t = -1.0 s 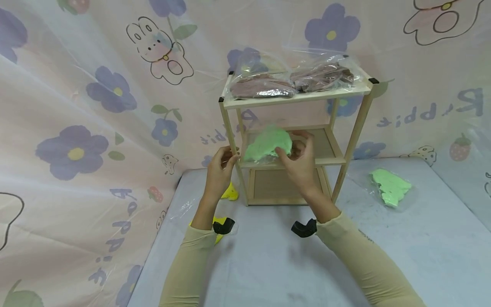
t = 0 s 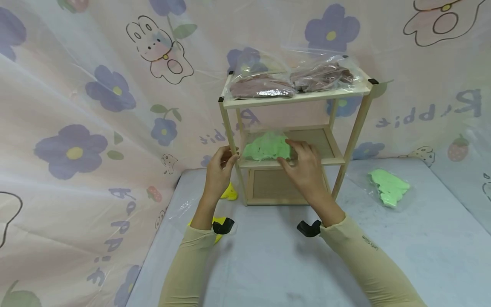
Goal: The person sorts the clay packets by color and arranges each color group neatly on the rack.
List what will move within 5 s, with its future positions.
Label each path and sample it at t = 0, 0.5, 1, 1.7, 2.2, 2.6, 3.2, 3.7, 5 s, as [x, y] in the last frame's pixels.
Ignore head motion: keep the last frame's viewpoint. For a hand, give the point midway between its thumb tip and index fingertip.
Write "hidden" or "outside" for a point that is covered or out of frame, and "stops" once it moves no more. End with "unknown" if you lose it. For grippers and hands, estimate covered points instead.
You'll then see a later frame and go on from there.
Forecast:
right hand: [284, 151] [288, 152] [301, 160] [362, 194] [395, 186] [402, 183] [405, 185] [405, 188] [410, 190]

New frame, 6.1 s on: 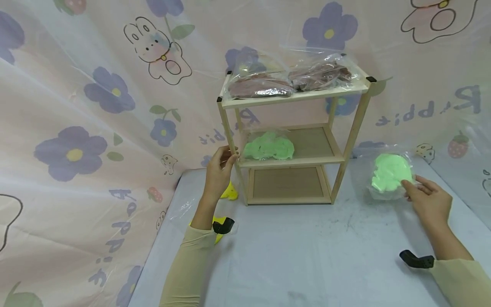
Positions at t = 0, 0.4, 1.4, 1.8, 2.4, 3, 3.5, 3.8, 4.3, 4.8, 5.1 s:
green clay packet: [392, 173] [395, 165] [413, 169] [403, 178] [361, 191] [322, 176] [316, 155] [311, 145] [310, 136] [306, 129] [305, 132]
right hand: [411, 178] [418, 173] [436, 184] [424, 198] [382, 208] [346, 186] [338, 164] [333, 154] [330, 147] [324, 139] [323, 143]

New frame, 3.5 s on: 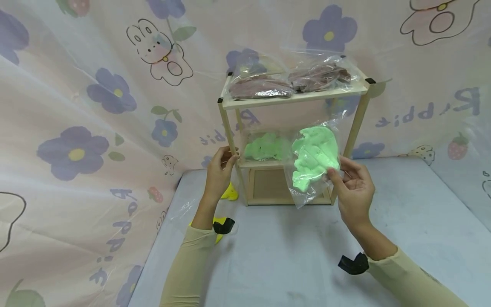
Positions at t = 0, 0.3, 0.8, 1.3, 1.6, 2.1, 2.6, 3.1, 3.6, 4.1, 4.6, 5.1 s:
green clay packet: [315, 156] [311, 146] [310, 137] [306, 130] [305, 133] [309, 135] [309, 138] stops
right hand: [338, 164] [332, 155] [330, 148] [324, 140] [323, 143] [324, 148] [324, 150] [325, 154] [329, 153] [341, 155] [358, 148] [350, 148]

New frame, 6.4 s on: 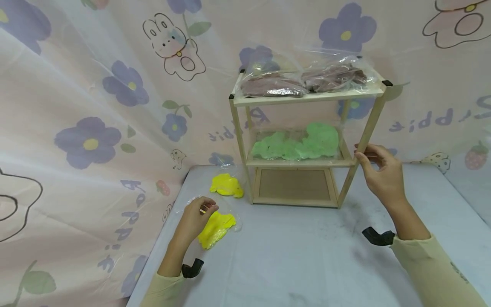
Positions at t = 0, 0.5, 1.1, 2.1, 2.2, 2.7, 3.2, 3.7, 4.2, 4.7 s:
yellow clay packet: [216, 228] [216, 228] [213, 224] [203, 222] [201, 222] [195, 220] [193, 216] [193, 207] [201, 202] [213, 209]
left hand: [218, 208] [209, 230] [212, 239] [192, 233] [190, 231] [185, 226] [183, 221] [183, 216] [190, 218] [205, 227]

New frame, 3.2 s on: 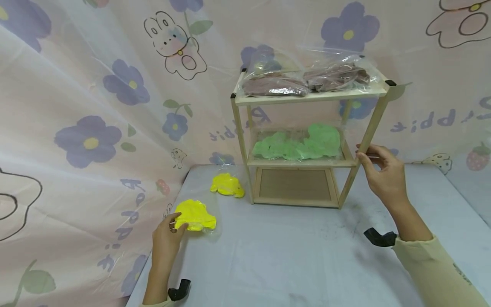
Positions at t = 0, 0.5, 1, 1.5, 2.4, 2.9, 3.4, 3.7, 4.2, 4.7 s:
yellow clay packet: [194, 216] [195, 207] [204, 202] [218, 208] [264, 227] [281, 208] [293, 198] [295, 191] [302, 184] [308, 184]
left hand: [184, 221] [184, 215] [191, 217] [206, 227] [250, 231] [269, 214] [281, 204] [286, 199] [294, 191] [300, 190]

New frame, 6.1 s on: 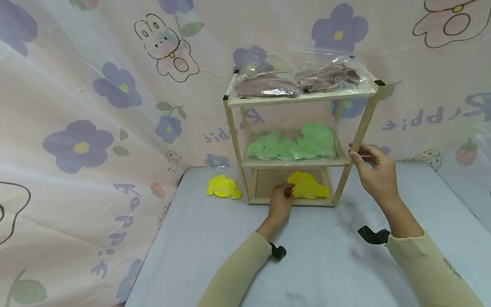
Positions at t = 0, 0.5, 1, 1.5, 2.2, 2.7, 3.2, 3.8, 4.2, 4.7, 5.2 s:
yellow clay packet: [223, 187] [223, 187] [223, 187] [223, 187] [223, 187] [223, 187] [224, 187] [224, 189] [225, 193] [224, 197] [220, 199]
left hand: [296, 192] [290, 198] [271, 202] [246, 200] [220, 187] [213, 188] [212, 189] [212, 193] [213, 196] [211, 199] [208, 198]

